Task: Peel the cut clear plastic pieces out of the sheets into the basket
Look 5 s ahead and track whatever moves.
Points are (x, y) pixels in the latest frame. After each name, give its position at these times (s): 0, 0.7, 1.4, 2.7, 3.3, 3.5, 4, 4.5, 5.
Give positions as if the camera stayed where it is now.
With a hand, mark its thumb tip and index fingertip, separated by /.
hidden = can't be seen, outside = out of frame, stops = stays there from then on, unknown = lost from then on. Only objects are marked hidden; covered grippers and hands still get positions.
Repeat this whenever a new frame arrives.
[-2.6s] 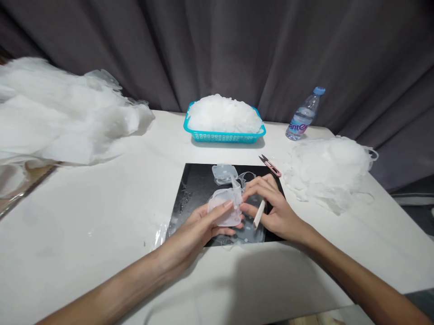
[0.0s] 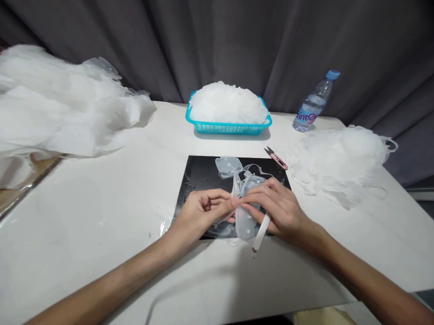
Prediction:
white craft knife: (261, 233) (288, 229) (275, 234) (251, 78) (298, 188) (293, 196) (287, 210) (283, 207) (283, 209)
clear plastic piece: (246, 220) (247, 215) (241, 209) (242, 87) hidden hidden hidden hidden hidden
cut clear plastic sheet: (241, 191) (231, 202) stops
left hand: (247, 205)/(241, 214) (219, 186)/(196, 169) (233, 215)/(238, 213) (239, 229)/(242, 189) (240, 222)/(250, 194) (244, 237)/(249, 203) (242, 228)/(249, 195) (242, 223)/(248, 188) (242, 222)/(249, 188)
right hand: (245, 205)/(242, 204) (262, 202)/(259, 199) (251, 208)/(249, 207) (246, 72)/(245, 84) (265, 189)/(261, 198) (262, 200)/(261, 201) (258, 212)/(254, 213) (255, 209)/(251, 209) (256, 209)/(251, 210)

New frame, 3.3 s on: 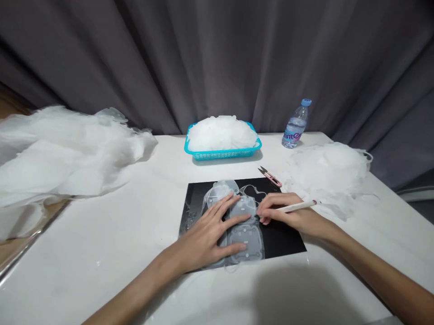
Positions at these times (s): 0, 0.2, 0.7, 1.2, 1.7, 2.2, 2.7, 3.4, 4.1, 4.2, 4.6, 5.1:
white craft knife: (293, 208) (290, 216) (286, 230) (282, 228) (282, 230) (290, 229) (286, 233) (288, 253) (286, 233) (286, 238) (307, 221) (284, 248)
clear plastic piece: (243, 209) (243, 209) (243, 209) (243, 209) (243, 209) (243, 209) (243, 209) (243, 209) (240, 213) (241, 214) (236, 208) (239, 217)
cut clear plastic sheet: (234, 227) (234, 227) (234, 227) (234, 227) (234, 227) (234, 227) (234, 227) (234, 227) (233, 230) (233, 231) (232, 232) (235, 240)
left hand: (244, 248)/(251, 217) (249, 264)/(251, 226) (247, 254)/(251, 217) (246, 248)/(249, 211) stops
right hand: (263, 212)/(261, 221) (262, 223)/(261, 223) (259, 235)/(256, 237) (256, 232)/(253, 233) (257, 232)/(253, 233) (267, 230)/(261, 231) (261, 234)/(256, 235) (253, 231)/(241, 225) (254, 228)/(242, 222) (253, 230)/(240, 224) (280, 199)/(267, 198) (253, 229)/(250, 232)

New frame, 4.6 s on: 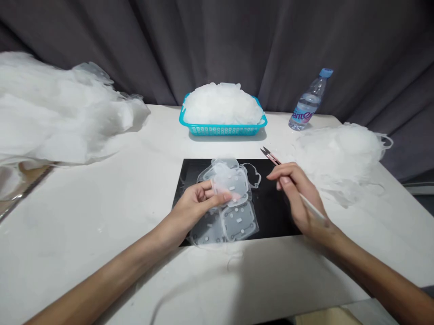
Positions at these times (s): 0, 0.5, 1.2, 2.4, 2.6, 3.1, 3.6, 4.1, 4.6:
white craft knife: (309, 205) (279, 230) (263, 218) (290, 229) (280, 229) (275, 215) (269, 232) (274, 238) (272, 238)
clear plastic piece: (231, 186) (233, 195) (236, 209) (234, 209) (232, 209) (233, 205) (243, 194) (234, 214) (229, 222)
cut clear plastic sheet: (224, 211) (228, 219) (223, 198) (225, 210) (224, 213) (226, 220) (231, 224) (232, 226) (234, 229)
left hand: (236, 193)/(234, 190) (242, 201)/(240, 195) (249, 214)/(247, 207) (246, 207)/(245, 208) (247, 208)/(243, 208) (243, 202)/(244, 206) (231, 196)/(237, 196) (237, 226)/(250, 195) (235, 227)/(240, 229)
right hand: (281, 180)/(267, 178) (248, 209)/(245, 212) (252, 203)/(252, 209) (256, 208)/(249, 215) (255, 206)/(249, 213) (254, 194)/(253, 189) (245, 208)/(244, 213) (243, 217)/(245, 231) (247, 225)/(247, 229)

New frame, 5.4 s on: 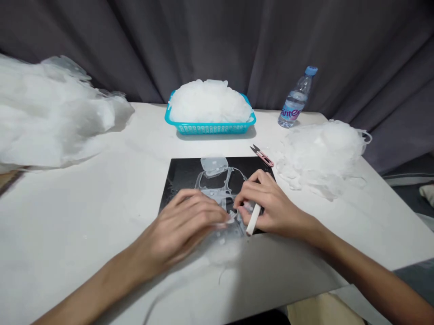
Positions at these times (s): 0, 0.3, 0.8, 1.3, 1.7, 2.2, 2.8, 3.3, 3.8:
white craft knife: (254, 218) (258, 231) (260, 242) (252, 242) (245, 242) (254, 225) (240, 244) (257, 223) (263, 227)
clear plastic piece: (222, 221) (218, 220) (220, 223) (217, 218) (213, 218) (206, 197) (206, 218) (210, 205) (217, 216)
cut clear plastic sheet: (228, 221) (223, 227) (222, 230) (220, 229) (222, 229) (222, 224) (225, 216) (221, 225) (233, 217)
left hand: (216, 226)/(228, 225) (217, 221)/(224, 220) (216, 223)/(225, 223) (220, 222)/(224, 222) (220, 210)/(220, 214) (212, 186)/(204, 182) (218, 205)/(214, 209) (212, 192)/(208, 195) (227, 217)/(220, 198)
right hand: (242, 209)/(237, 212) (234, 227)/(235, 224) (236, 224)/(230, 220) (231, 220)/(228, 218) (236, 214)/(238, 225) (230, 214)/(227, 198) (229, 214)/(232, 220) (239, 196)/(236, 194) (233, 202)/(233, 204)

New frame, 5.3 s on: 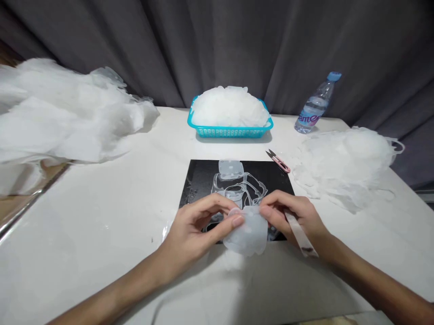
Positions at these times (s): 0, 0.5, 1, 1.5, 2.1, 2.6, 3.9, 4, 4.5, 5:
white craft knife: (298, 233) (269, 175) stops
pink thread snips: (278, 162) (278, 162) (280, 158) (262, 203) (257, 208) (257, 211) (256, 215) (256, 215) (263, 212) (272, 193)
clear plastic piece: (245, 230) (248, 215) (249, 217) (245, 210) (240, 220) (244, 226) (250, 234) (251, 234) (252, 231) (252, 206)
left hand: (240, 218)/(239, 220) (241, 211)/(236, 217) (242, 208)/(242, 209) (239, 203)/(236, 203) (241, 214)/(243, 214) (242, 219)/(244, 218) (250, 229)/(247, 226) (249, 227)/(247, 226) (249, 225)/(248, 224) (237, 220)/(247, 215)
right hand: (259, 213)/(260, 219) (273, 180)/(278, 175) (285, 158)/(282, 163) (261, 210)/(256, 213) (261, 212)/(254, 216) (261, 212)/(249, 207) (266, 218)/(251, 204) (266, 218)/(250, 203) (270, 213)/(253, 206) (275, 190)/(261, 206)

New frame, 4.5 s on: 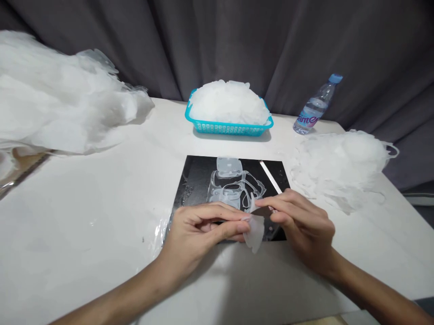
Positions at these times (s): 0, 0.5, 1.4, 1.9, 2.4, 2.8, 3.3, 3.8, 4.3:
pink thread snips: (266, 212) (273, 192) (268, 198) (274, 197) (280, 192) (283, 192) (284, 191) (272, 202) (266, 203)
clear plastic piece: (254, 232) (253, 205) (244, 232) (246, 219) (247, 220) (245, 215) (244, 215) (235, 220) (231, 222)
left hand: (250, 226)/(250, 224) (236, 219)/(248, 215) (243, 212)/(241, 216) (240, 206)/(236, 209) (245, 210)/(252, 211) (243, 207)/(249, 203) (242, 210)/(249, 210) (236, 226)/(248, 222) (228, 227)/(245, 222)
right hand: (272, 212)/(255, 206) (276, 190)/(261, 205) (254, 209)/(260, 222) (258, 209)/(259, 210) (266, 193)/(255, 206) (262, 203)/(258, 204) (263, 203)/(260, 205) (253, 217)/(250, 219) (266, 208)/(252, 205)

